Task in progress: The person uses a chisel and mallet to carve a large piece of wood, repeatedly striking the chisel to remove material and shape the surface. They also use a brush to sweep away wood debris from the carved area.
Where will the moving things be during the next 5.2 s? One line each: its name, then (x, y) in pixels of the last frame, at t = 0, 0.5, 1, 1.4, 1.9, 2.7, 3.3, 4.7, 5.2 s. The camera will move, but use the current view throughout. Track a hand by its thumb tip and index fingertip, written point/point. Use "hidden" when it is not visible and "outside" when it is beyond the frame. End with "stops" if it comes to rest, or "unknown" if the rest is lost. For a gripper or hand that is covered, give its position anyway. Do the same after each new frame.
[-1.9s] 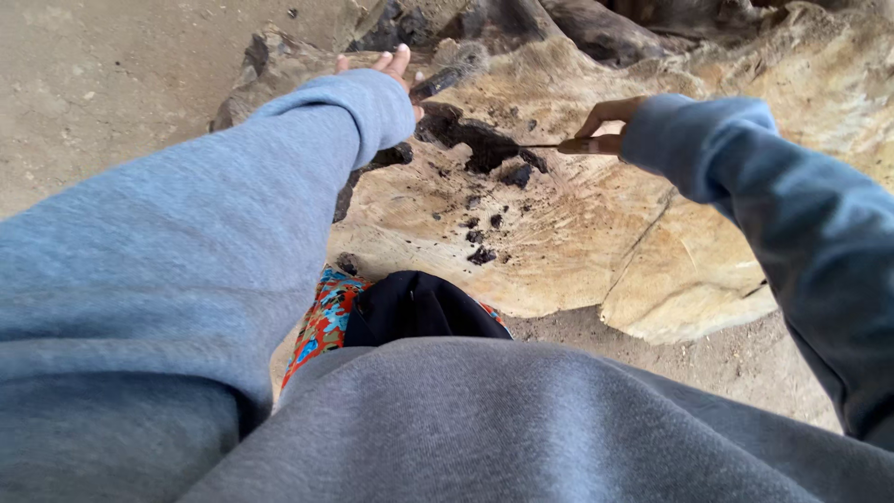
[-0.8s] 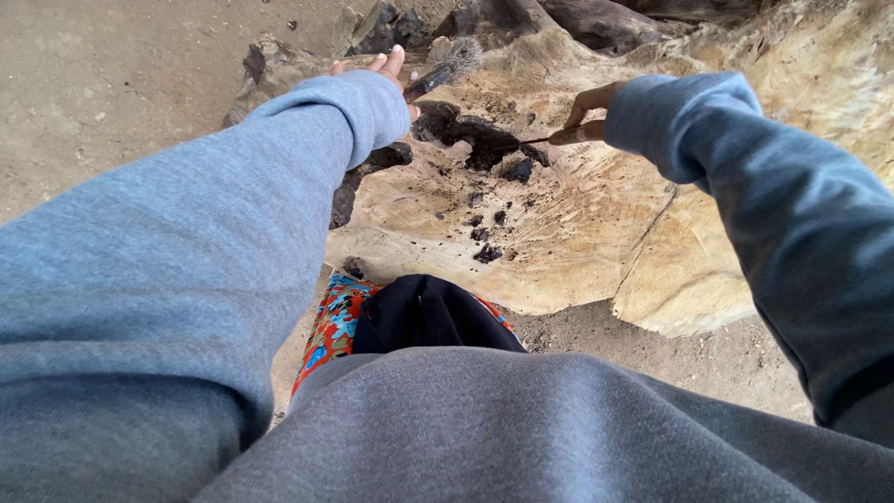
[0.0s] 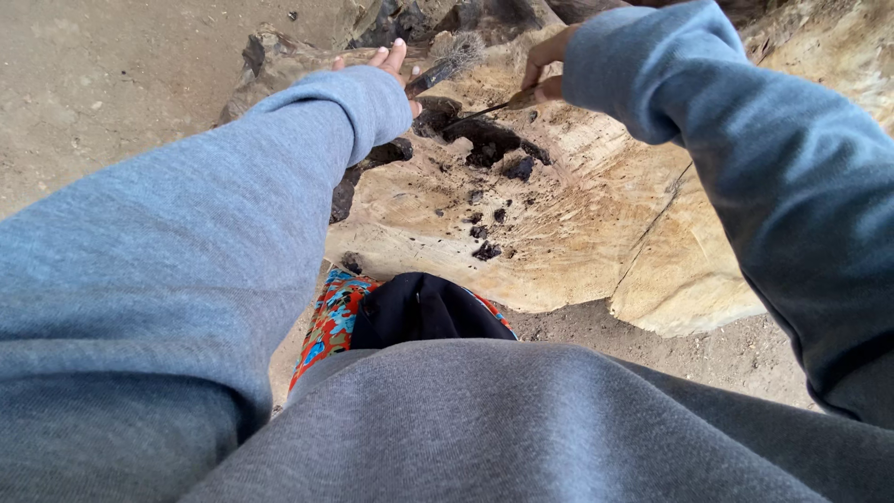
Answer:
thin chisel with wooden handle: (511, 103) (483, 105) (484, 105) (486, 106) (501, 89) (553, 113) (529, 110) (529, 115) (538, 98)
dark wire brush: (440, 70) (437, 65) (404, 77) (409, 67) (415, 64) (416, 66) (406, 63) (401, 50) (401, 47)
left hand: (424, 108)/(410, 69) (420, 114)/(410, 70) (396, 109)/(393, 71) (404, 105)/(387, 65) (409, 102)/(407, 67) (407, 106)/(400, 59) (400, 108)/(391, 69) (395, 95)/(377, 48) (398, 90)/(379, 42)
right hand: (537, 97)/(531, 86) (487, 83)/(481, 75) (445, 89)/(438, 81) (491, 79)/(482, 74) (512, 55)/(501, 52) (582, 94)/(569, 98) (553, 82)/(539, 80) (545, 90)/(534, 79) (576, 98)/(567, 88)

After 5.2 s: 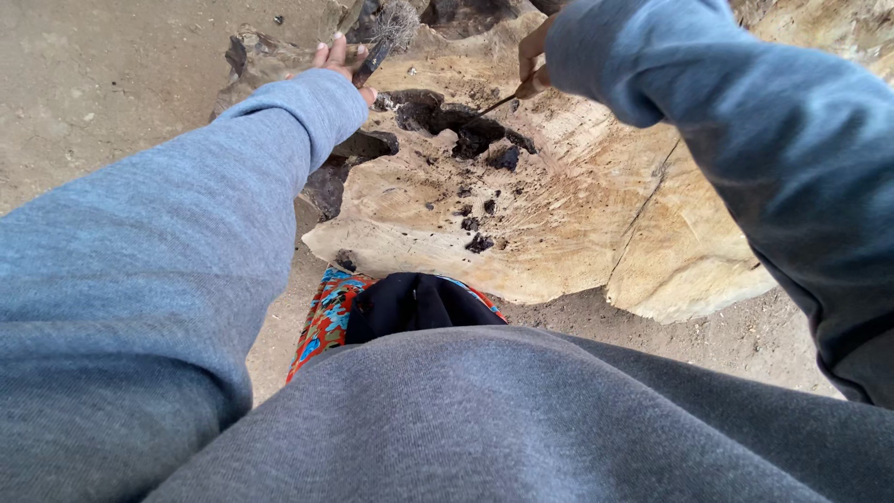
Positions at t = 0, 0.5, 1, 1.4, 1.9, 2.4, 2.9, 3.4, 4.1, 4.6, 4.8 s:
thin chisel with wooden handle: (515, 95) (549, 107) (536, 98) (507, 108) (519, 87) (540, 72) (540, 101) (553, 89) (544, 112) (537, 123) (541, 109)
dark wire brush: (380, 52) (385, 47) (385, 46) (385, 44) (416, 72) (446, 76) (451, 73) (453, 42) (422, 44) stops
left hand: (379, 95)/(358, 48) (380, 92)/(349, 33) (381, 93)/(360, 44) (382, 91)/(374, 49) (391, 109)/(397, 55) (423, 119)/(420, 69) (427, 111)/(429, 65) (429, 86)/(430, 33) (404, 86)/(396, 34) (400, 90)/(393, 38) (401, 93)/(394, 39)
right hand: (553, 93)/(544, 83) (579, 104)/(573, 92) (558, 102)/(555, 87) (537, 96)/(528, 87) (556, 90)/(546, 80) (572, 88)/(563, 77) (571, 85)/(555, 67) (609, 75)/(578, 64) (609, 111)/(565, 99) (570, 123)/(561, 119) (559, 121)/(554, 109)

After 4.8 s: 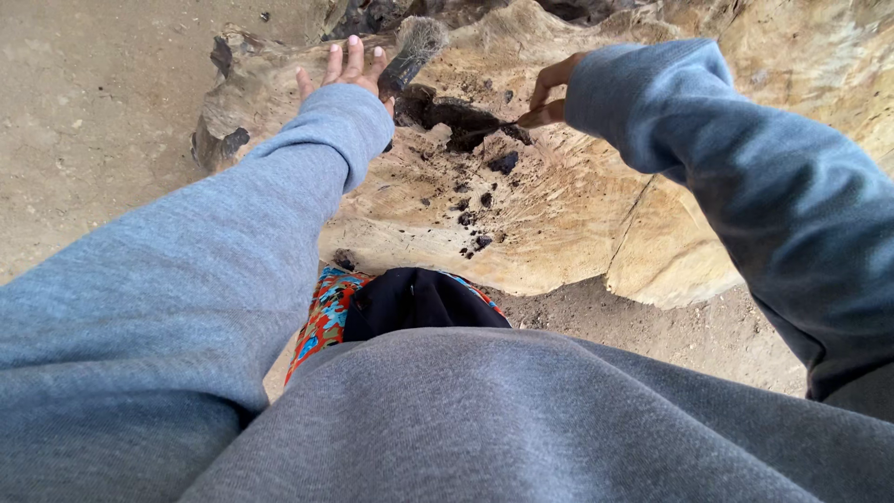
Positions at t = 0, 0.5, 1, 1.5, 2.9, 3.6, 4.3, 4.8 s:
thin chisel with wooden handle: (524, 122) (525, 125) (510, 114) (549, 118) (532, 104) (546, 133) (513, 110) (506, 174)
dark wire brush: (408, 60) (413, 67) (415, 70) (415, 74) (411, 79) (415, 82) (411, 84) (406, 91)
left hand: (387, 105)/(377, 52) (392, 110)/(384, 56) (394, 114)/(383, 59) (393, 119)/(381, 62) (391, 123)/(381, 66) (390, 122)/(383, 62) (389, 125)/(378, 65) (383, 132)/(375, 67)
right hand: (541, 134)/(536, 121) (541, 125)/(526, 113) (554, 102)/(529, 95) (561, 119)/(556, 118) (549, 99)/(546, 87) (582, 121)/(573, 127) (547, 106)/(538, 101) (518, 174)/(526, 166)

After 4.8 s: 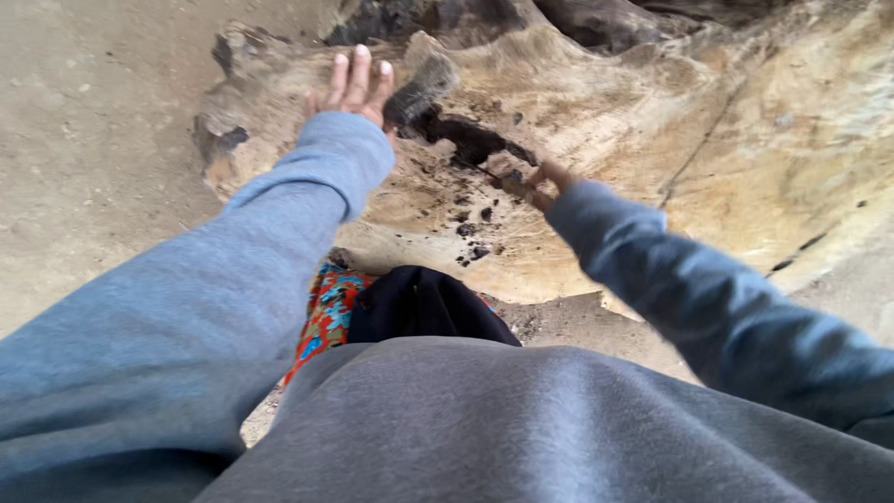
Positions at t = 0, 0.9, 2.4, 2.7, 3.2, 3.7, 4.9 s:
thin chisel with wooden handle: (514, 187) (550, 134) (525, 188) (517, 155) (503, 180) (522, 201) (528, 199)
left hand: (391, 133)/(388, 64) (396, 133)/(390, 69) (390, 121)/(379, 63) (395, 124)/(385, 65) (400, 129)/(391, 78) (404, 131)/(391, 80) (403, 119)/(389, 68)
right hand: (525, 189)/(535, 180) (573, 137)/(577, 135) (539, 201)/(544, 185) (530, 179)/(539, 168) (532, 205)/(524, 176) (522, 217)/(520, 214) (545, 219)/(545, 207)

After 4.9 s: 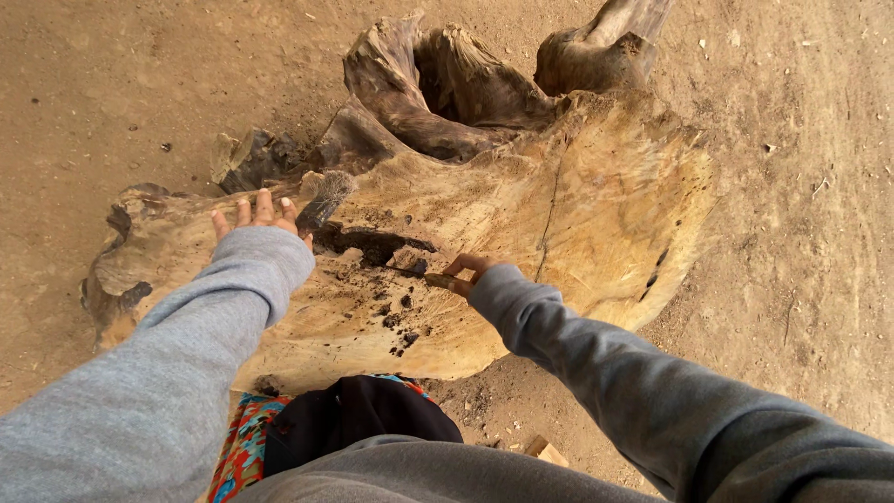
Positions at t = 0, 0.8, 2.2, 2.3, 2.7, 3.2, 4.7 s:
thin chisel with wooden handle: (430, 278) (419, 258) (422, 280) (430, 266) (411, 241) (430, 265) (437, 244)
dark wire brush: (321, 204) (321, 198) (331, 197) (328, 197) (334, 196) (336, 197) (346, 196)
left hand: (306, 237)/(285, 199) (304, 231)/(285, 191) (300, 231)/(290, 188) (306, 231)/(290, 189) (308, 232)/(294, 190) (309, 237)/(295, 192) (307, 241)/(306, 189)
right hand: (448, 291)/(447, 282) (448, 275)/(451, 263) (445, 270)/(436, 282) (441, 269)/(446, 265) (452, 247)/(458, 247) (439, 261)/(435, 255) (455, 249)/(453, 245)

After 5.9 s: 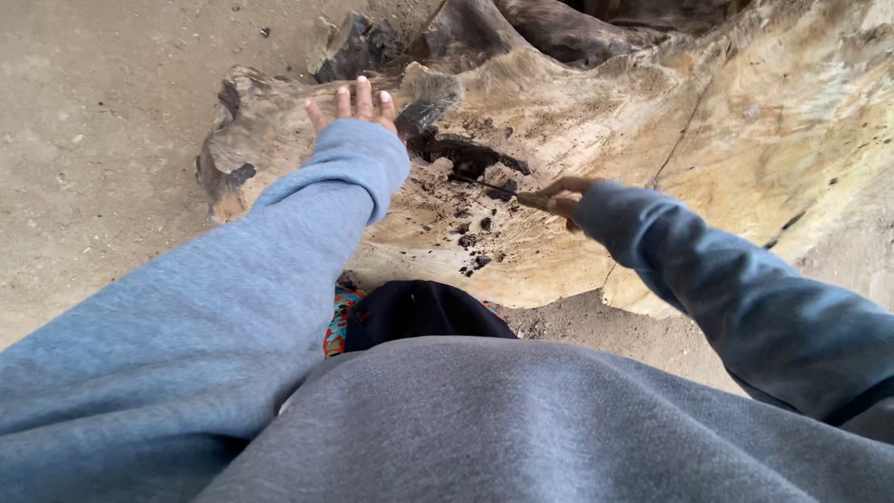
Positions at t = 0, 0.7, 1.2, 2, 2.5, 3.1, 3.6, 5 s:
thin chisel with wooden handle: (521, 197) (531, 174) (518, 159) (521, 175) (518, 194) (524, 173) (526, 158) (521, 177)
right hand: (544, 196)/(539, 190) (539, 187)/(542, 180) (544, 168)/(541, 147) (524, 196)/(535, 188) (532, 207)/(536, 201) (541, 186)/(531, 185) (544, 168)/(526, 162) (548, 180)/(535, 178)

